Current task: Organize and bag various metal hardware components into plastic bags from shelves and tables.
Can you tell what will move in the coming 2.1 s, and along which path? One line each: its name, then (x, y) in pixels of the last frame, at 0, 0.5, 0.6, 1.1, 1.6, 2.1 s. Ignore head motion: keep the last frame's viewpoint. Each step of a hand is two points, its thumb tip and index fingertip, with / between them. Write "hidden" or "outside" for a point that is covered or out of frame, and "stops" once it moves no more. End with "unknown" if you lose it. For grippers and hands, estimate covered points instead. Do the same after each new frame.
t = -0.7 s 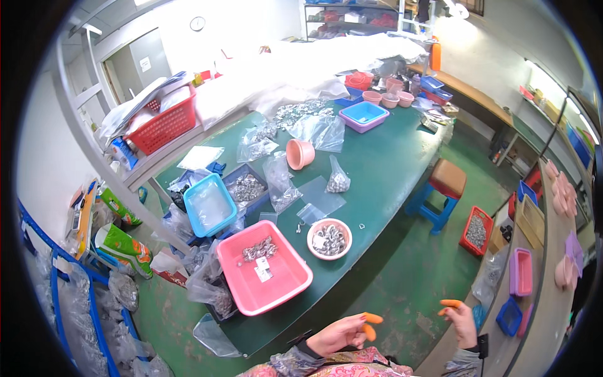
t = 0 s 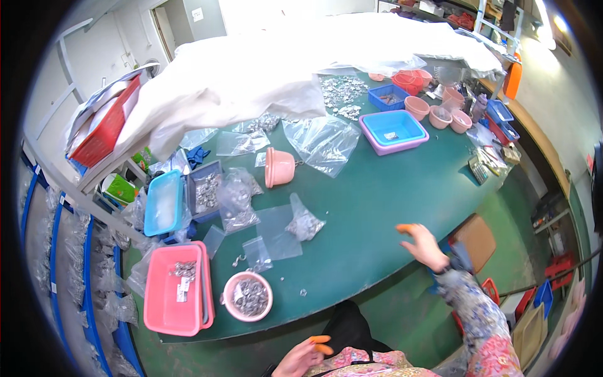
large clear plastic bag: (322, 143) (322, 143) (320, 144) (365, 221) (352, 222) (354, 241)
left hand: (312, 345)/(325, 342) (312, 316)/(320, 311) (313, 315)/(321, 310) (357, 264)/(361, 261) (373, 255)/(362, 246) (374, 256)/(365, 247)
right hand: (403, 243)/(402, 228) (334, 136)/(347, 118) (342, 134)/(353, 123) (381, 182)/(381, 180) (310, 130)/(313, 121) (310, 136)/(312, 127)

